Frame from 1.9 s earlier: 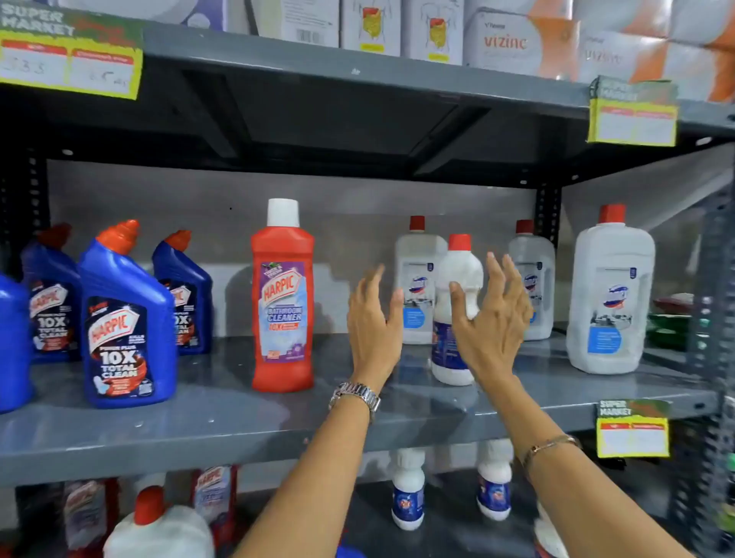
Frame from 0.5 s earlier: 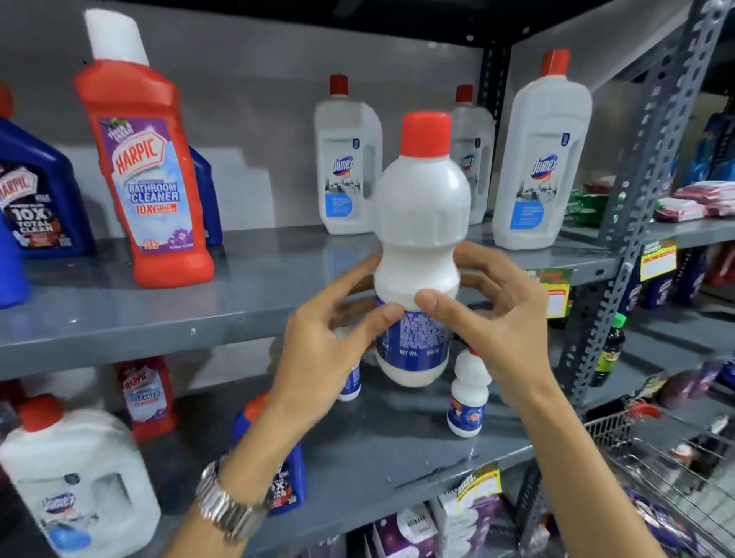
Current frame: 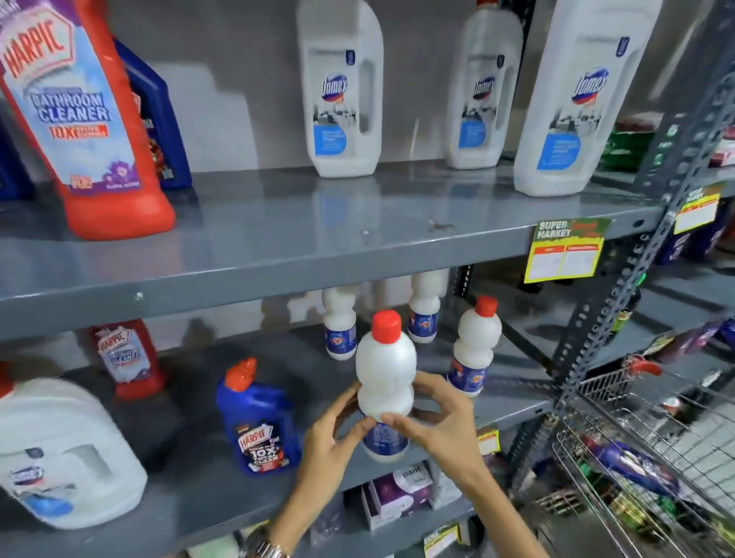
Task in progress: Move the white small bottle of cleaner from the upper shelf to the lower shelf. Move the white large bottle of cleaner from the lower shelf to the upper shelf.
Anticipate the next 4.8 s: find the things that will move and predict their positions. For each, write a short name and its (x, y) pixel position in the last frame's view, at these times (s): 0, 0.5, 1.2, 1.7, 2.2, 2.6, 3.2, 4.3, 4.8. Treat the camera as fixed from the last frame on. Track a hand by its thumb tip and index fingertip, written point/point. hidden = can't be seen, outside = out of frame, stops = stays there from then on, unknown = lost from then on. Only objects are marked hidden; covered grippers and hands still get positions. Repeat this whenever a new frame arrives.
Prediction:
small white bottle with red cap: (386, 385) (375, 373) (377, 367) (376, 374) stops
large white Domex bottle: (57, 454) (57, 454) (57, 454) (57, 454) (55, 447) (65, 445) (48, 465) outside (346, 29)
left hand: (375, 421)/(365, 382) (365, 402)/(354, 374) (366, 396)/(352, 364) (58, 470)/(40, 449) (12, 484)/outside (31, 474)/(5, 437) (17, 497)/outside outside outside
right hand: (382, 418)/(400, 375) (376, 394)/(387, 363) (378, 394)/(387, 361) (255, 384)/(272, 356) (22, 478)/(76, 388) (41, 454)/(88, 390) (28, 480)/(70, 407) outside outside

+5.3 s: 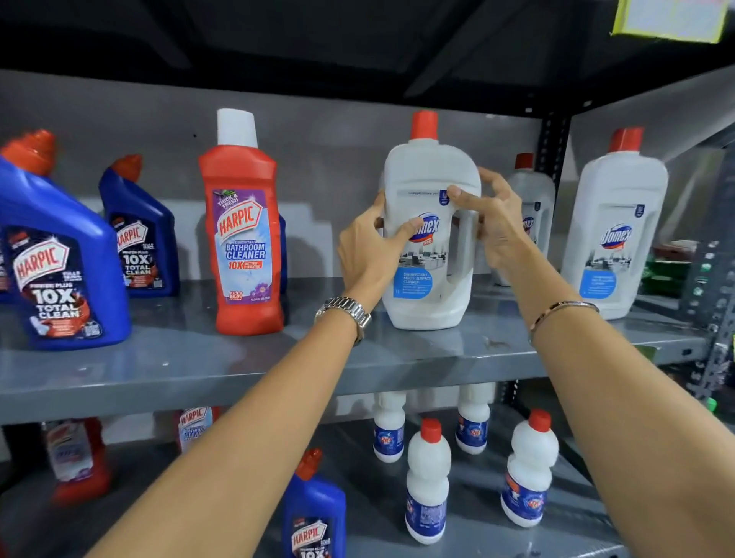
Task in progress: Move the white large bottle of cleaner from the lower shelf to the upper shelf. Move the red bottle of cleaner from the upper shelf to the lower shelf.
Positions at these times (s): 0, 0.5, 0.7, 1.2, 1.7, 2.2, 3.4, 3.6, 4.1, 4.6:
red Harpic bathroom cleaner bottle: (242, 230) (242, 230) (242, 230) (242, 230) (244, 232) (228, 230) (104, 528) (140, 507) (167, 508) (168, 508)
left hand: (421, 212)/(393, 188) (422, 214)/(383, 189) (424, 212)/(384, 189) (401, 207)/(359, 188) (228, 229)/(198, 211) (208, 233)/(203, 222) outside/(69, 526) (116, 534)/(111, 498) (141, 533)/(142, 505) (141, 533)/(145, 505)
right hand: (448, 190)/(467, 167) (447, 191)/(466, 170) (450, 192)/(464, 173) (453, 178)/(481, 160) (234, 238)/(269, 209) (223, 233)/(249, 210) outside/(120, 504) (132, 534)/(154, 490) (160, 531)/(180, 491) (158, 528)/(188, 487)

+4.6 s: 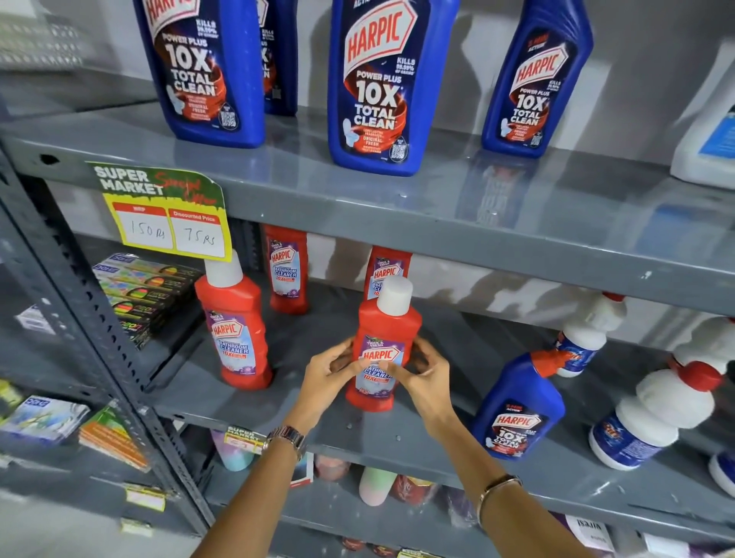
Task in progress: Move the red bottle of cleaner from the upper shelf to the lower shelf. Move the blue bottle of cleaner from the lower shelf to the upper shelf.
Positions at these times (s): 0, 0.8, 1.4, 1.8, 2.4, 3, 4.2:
blue Harpic toilet cleaner bottle: (519, 406) (519, 406) (517, 403) (509, 398) (676, 264) (667, 17) (609, 61)
left hand: (366, 362)/(361, 339) (492, 414)/(481, 380) (514, 411)/(498, 384) (502, 405)/(479, 374) outside/(655, 194) outside (630, 9)/(569, 9)
right hand: (381, 363)/(398, 337) (551, 408)/(582, 390) (534, 422)/(552, 393) (529, 415)/(550, 382) (732, 286)/(726, 211) outside (658, 26)/(673, 24)

